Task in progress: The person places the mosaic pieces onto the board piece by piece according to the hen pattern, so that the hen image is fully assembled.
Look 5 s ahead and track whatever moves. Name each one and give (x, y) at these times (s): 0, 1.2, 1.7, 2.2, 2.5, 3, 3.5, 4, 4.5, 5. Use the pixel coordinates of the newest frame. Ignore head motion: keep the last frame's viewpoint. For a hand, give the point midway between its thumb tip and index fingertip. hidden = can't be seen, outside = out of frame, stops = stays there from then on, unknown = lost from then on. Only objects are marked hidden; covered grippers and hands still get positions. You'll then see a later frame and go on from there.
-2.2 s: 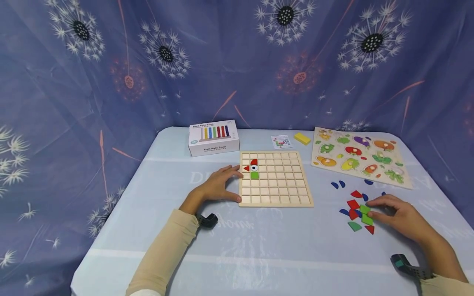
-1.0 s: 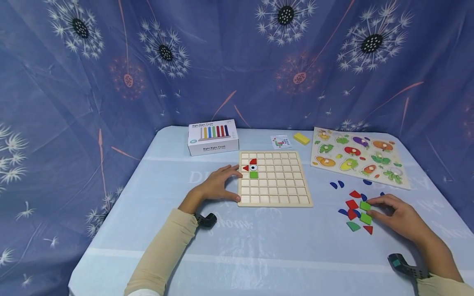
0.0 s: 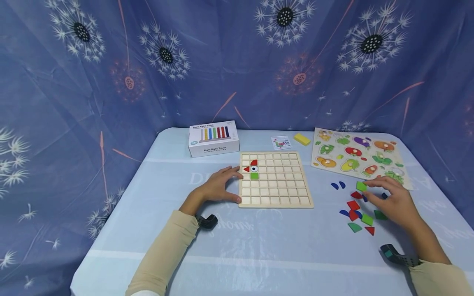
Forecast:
light green square tile: (361, 187) (289, 170) (265, 176) (257, 183) stops
right hand: (368, 191) (293, 172) (268, 178) (259, 185) (257, 186) (258, 185) (257, 185) (258, 185) (259, 184) (300, 183)

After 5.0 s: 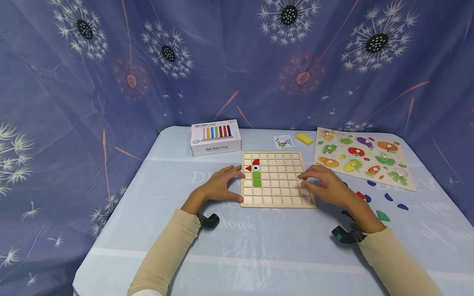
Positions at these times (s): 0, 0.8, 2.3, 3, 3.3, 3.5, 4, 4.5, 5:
dark green quarter-circle tile: (382, 215) (382, 215) (372, 204) (372, 205) (372, 203) (369, 200) (338, 185) (279, 173) (260, 188)
right hand: (303, 183) (384, 219) (377, 209) (380, 210) (380, 209) (376, 205) (342, 189) (284, 175) (264, 191)

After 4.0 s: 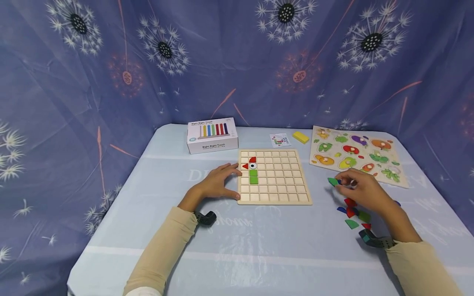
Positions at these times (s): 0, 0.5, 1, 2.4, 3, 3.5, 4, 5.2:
dark green quarter-circle tile: (333, 182) (276, 170) (257, 186) stops
right hand: (338, 186) (281, 173) (261, 189) (257, 192) (257, 192) (257, 191) (258, 192) (313, 195)

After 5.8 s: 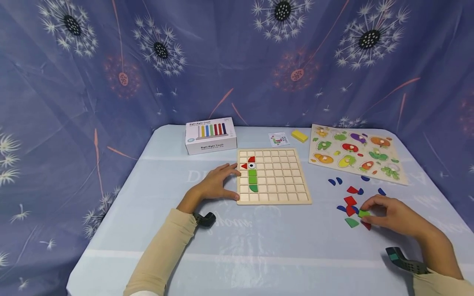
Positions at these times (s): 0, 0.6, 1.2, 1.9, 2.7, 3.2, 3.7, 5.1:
light green square tile: (364, 214) (362, 206) (363, 206) (361, 201) (333, 187) (301, 180) (272, 180) (262, 187)
right hand: (366, 218) (364, 211) (368, 212) (367, 206) (337, 192) (306, 183) (275, 183) (265, 191)

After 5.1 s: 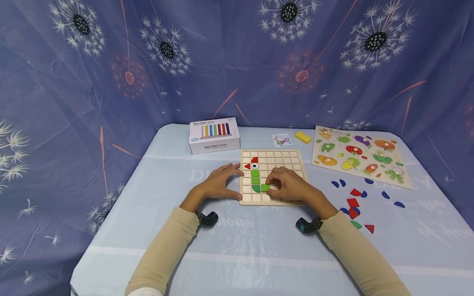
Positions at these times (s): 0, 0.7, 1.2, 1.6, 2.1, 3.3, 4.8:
dark green quarter-circle tile: (356, 224) (356, 224) (356, 224) (356, 224) (356, 224) (338, 212) (326, 202)
right hand: (268, 191) (267, 191) (269, 190) (299, 193) (355, 224) (339, 215) (328, 208)

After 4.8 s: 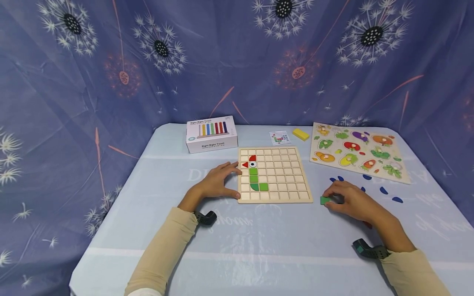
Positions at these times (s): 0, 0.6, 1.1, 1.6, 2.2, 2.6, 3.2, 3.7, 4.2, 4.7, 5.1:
dark green quarter-circle tile: (324, 200) (325, 200) (308, 188) (279, 185) (273, 186) stops
right hand: (327, 205) (327, 205) (312, 193) (280, 188) (274, 189) (274, 188) (276, 185) (340, 177) (356, 189) stops

